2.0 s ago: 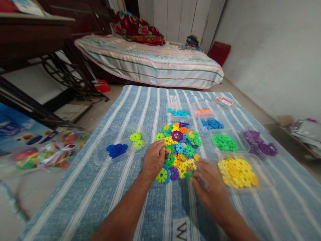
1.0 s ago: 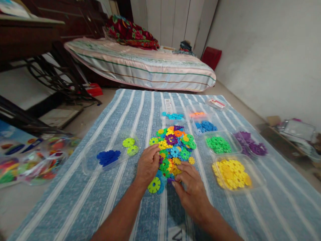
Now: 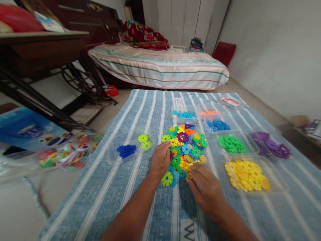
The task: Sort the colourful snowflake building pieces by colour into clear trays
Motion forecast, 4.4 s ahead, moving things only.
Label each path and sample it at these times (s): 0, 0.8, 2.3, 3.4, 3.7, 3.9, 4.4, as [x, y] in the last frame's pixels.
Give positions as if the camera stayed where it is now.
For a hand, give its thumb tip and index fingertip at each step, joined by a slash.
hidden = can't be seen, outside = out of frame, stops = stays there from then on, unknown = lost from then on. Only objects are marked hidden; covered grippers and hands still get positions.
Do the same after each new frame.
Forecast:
lime green snowflake piece: [167, 179] [170, 174] hidden [144, 138] stops
purple snowflake piece: [181, 174] [181, 174] [181, 174] [178, 162] [187, 161] [230, 144] hidden
right hand: [191, 178]/[186, 175] [174, 176]/[171, 170] [190, 165]/[187, 162] [184, 167]/[183, 155] [191, 169]/[187, 157] [230, 151]/[230, 142] [278, 134]/[283, 137]

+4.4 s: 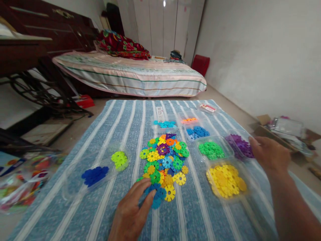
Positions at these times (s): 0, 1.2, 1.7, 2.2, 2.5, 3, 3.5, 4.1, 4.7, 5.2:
green snowflake piece: [141, 180] [140, 188] [139, 188] [148, 176] hidden hidden hidden hidden hidden hidden
blue snowflake piece: [156, 191] [156, 191] [156, 191] [156, 191] [156, 194] [155, 197] [157, 195] [194, 143] hidden hidden
left hand: [153, 192]/[153, 184] [139, 192]/[142, 192] [141, 191]/[143, 189] [148, 178]/[151, 182] [190, 148]/[191, 144] [151, 200]/[152, 195] [154, 202]/[152, 205] [141, 189]/[143, 191] [139, 192]/[142, 188] [140, 188]/[141, 181]
right hand: [249, 138]/[253, 139] [170, 195]/[165, 191] [170, 195]/[166, 192] [170, 192]/[165, 191] [170, 192]/[165, 190] [169, 194]/[165, 190] [165, 198]/[163, 190] [193, 147]/[194, 147] [163, 183]/[161, 177] [158, 182]/[157, 182]

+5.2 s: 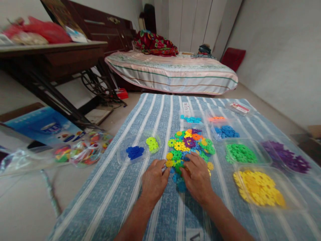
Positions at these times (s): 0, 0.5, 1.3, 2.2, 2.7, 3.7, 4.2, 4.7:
yellow snowflake piece: [170, 157] [170, 157] [170, 157] [171, 156] [174, 158] [181, 159] [224, 162] hidden
left hand: [167, 168]/[168, 163] [169, 168]/[168, 164] [164, 161]/[166, 163] [168, 159]/[166, 159] [170, 159]/[167, 164] [177, 162]/[175, 158] [219, 169]/[219, 168] [203, 163]/[205, 166]
right hand: [184, 166]/[183, 166] [221, 156]/[222, 153] [203, 167]/[200, 165] [203, 167]/[199, 166] [204, 167]/[199, 165] [204, 166]/[200, 164] [201, 164]/[199, 162] [203, 165]/[199, 165]

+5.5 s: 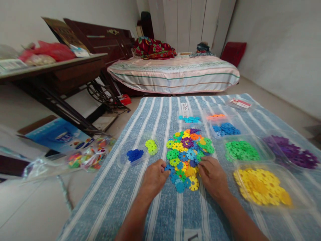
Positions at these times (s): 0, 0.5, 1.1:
blue snowflake piece: [168, 167] [188, 157] [216, 123]
left hand: [168, 171]/[167, 170] [187, 159]/[187, 158] [215, 127]/[215, 124]

